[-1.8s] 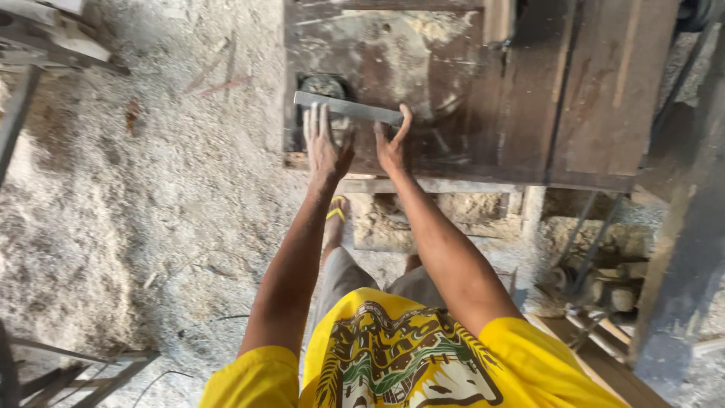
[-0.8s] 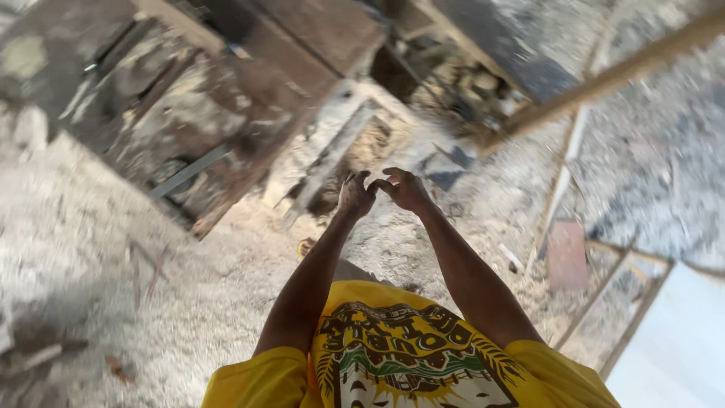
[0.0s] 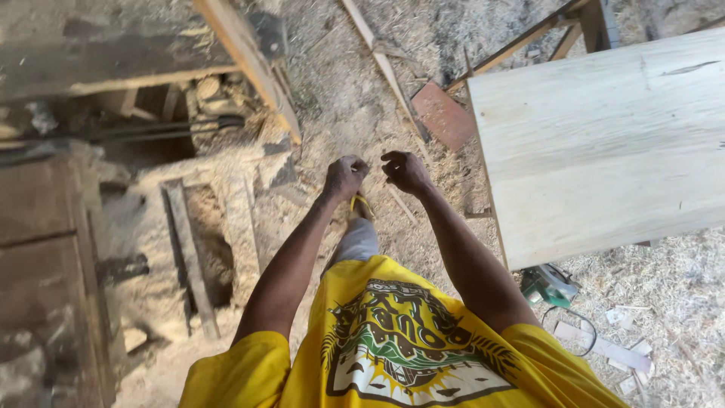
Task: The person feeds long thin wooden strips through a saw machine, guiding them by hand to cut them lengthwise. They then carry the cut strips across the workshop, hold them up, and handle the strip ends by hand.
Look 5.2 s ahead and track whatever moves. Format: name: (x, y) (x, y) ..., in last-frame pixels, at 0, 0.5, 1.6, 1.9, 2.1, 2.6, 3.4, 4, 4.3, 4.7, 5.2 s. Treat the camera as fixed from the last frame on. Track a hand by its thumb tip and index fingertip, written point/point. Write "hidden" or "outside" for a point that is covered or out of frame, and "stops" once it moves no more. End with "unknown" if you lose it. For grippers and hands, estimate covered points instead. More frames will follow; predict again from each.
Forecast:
long pale wooden strip: (368, 40) (368, 40) (372, 58) (368, 51) (373, 60) (374, 73) (341, 110) (304, 263) (273, 387) outside outside
left hand: (368, 166)/(364, 165) (397, 119)/(393, 124) (378, 134)/(374, 136) (381, 135)/(377, 137) (387, 131)/(384, 133) (389, 131)/(383, 135) (365, 148)/(332, 132) (305, 326)/(300, 320) outside outside outside
right hand: (384, 166)/(382, 160) (415, 117)/(416, 117) (407, 136)/(414, 126) (403, 141)/(416, 130) (406, 137)/(418, 128) (394, 127)/(408, 127) (369, 175)/(359, 170) (313, 281)/(294, 281) outside outside outside

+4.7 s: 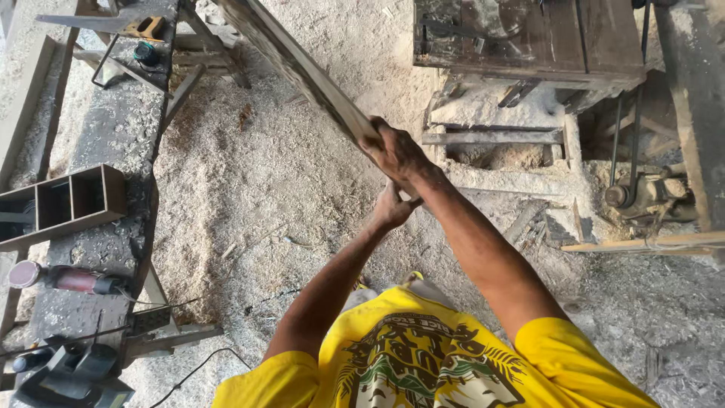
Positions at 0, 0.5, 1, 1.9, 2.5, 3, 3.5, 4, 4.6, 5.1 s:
long pale wooden strip: (368, 138) (406, 115) (458, 78) (586, 214) (532, 198) (556, 184) (561, 154) (564, 127) (568, 96) (581, 66)
left hand: (426, 193)/(400, 169) (438, 145)/(424, 128) (473, 75)/(465, 62) (523, 194)/(568, 180) (528, 214)/(541, 214) (554, 192)/(577, 189) (551, 184)/(575, 157) (559, 140)/(555, 123) (540, 132)/(546, 124) (505, 114)/(498, 117)
right hand: (361, 139)/(364, 130) (410, 111)/(425, 96) (461, 125)/(464, 118) (616, 227)/(644, 204) (511, 259)/(529, 259) (530, 227)/(546, 235) (548, 184)/(563, 188) (549, 134)/(571, 138) (565, 102)/(567, 103) (510, 106)/(511, 104)

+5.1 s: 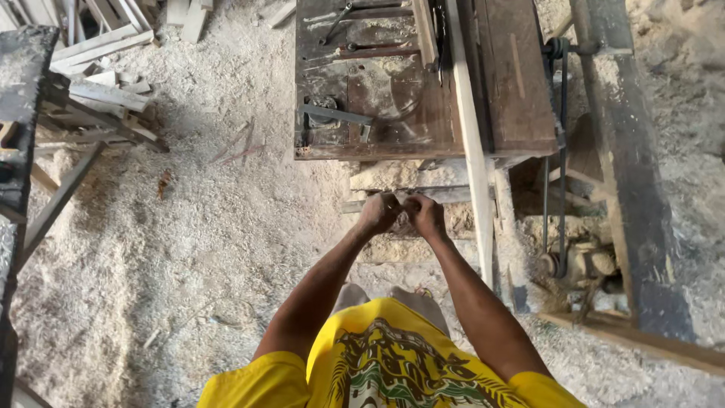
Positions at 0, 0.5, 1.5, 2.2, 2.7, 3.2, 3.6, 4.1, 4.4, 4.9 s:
long pale wooden strip: (471, 142) (471, 142) (471, 142) (471, 142) (471, 142) (471, 142) (471, 142) (471, 142) (478, 186) (473, 219)
left hand: (402, 206)/(397, 207) (370, 219)/(370, 217) (577, 349)/(577, 343) outside unknown
right hand: (403, 201)/(406, 196) (376, 217)/(379, 213) (588, 354)/(589, 348) outside unknown

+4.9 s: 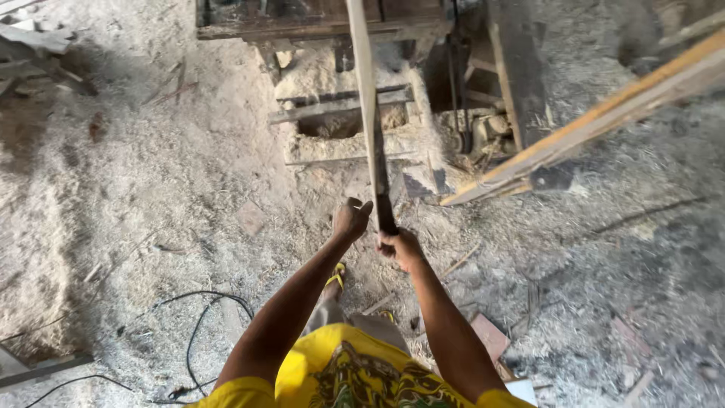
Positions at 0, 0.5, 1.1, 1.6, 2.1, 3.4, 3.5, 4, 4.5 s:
long pale wooden strip: (366, 79) (373, 122) (382, 134) (380, 188) (383, 232) (379, 237) (379, 238) (380, 239) (370, 209)
left hand: (374, 201)/(361, 203) (406, 242)/(401, 243) (384, 230)/(377, 241) (412, 240)/(378, 207) (412, 287)/(386, 270) (410, 299)/(379, 269) (410, 301)/(380, 271) (410, 298)/(377, 269) (403, 273)/(378, 249)
right hand: (379, 230)/(380, 231) (393, 267)/(408, 237) (385, 257)/(416, 229) (382, 325)/(422, 295) (386, 339)/(410, 306) (388, 385)/(417, 343) (390, 387)/(418, 345) (391, 381)/(412, 343) (368, 326)/(401, 286)

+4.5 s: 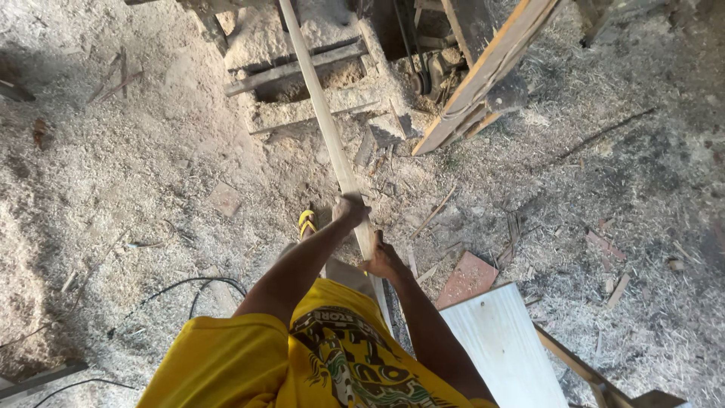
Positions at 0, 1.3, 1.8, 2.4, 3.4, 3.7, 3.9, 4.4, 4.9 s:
long pale wooden strip: (335, 147) (315, 101) (312, 93) (309, 85) (309, 82) (309, 80) (308, 78) (307, 70) (302, 60)
left hand: (378, 205)/(351, 190) (355, 166)/(333, 160) (347, 153)/(329, 149) (339, 143)/(326, 142) (331, 128)/(322, 133) (330, 125)/(322, 129) (329, 119)/(322, 129) (328, 113)/(322, 121) (322, 118)/(313, 86)
right hand: (354, 262)/(379, 219) (339, 209)/(357, 177) (333, 196)/(349, 168) (329, 188)/(344, 162) (328, 180)/(345, 157) (328, 176)/(344, 150) (328, 174)/(345, 149) (327, 168)/(345, 145) (322, 163)/(345, 137)

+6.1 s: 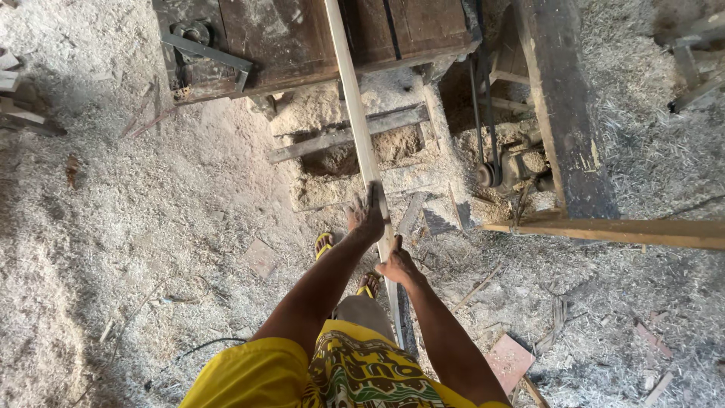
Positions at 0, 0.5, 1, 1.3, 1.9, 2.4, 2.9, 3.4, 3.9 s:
long pale wooden strip: (365, 153) (365, 147) (364, 139) (363, 134) (362, 125) (360, 119) (358, 107) (354, 90) (354, 82)
left hand: (387, 221)/(372, 183) (388, 212)/(372, 173) (389, 203)/(370, 164) (388, 197)/(370, 158) (385, 185)/(367, 145) (383, 176)/(366, 136) (376, 168)/(364, 128) (378, 157)/(361, 118) (376, 148)/(361, 108)
right hand: (377, 264)/(402, 232) (376, 255)/(401, 223) (372, 244)/(401, 214) (373, 239)/(400, 207) (372, 227)/(397, 199) (371, 221)/(397, 191) (368, 212)/(397, 181) (364, 203)/(394, 172) (363, 193)/(392, 162)

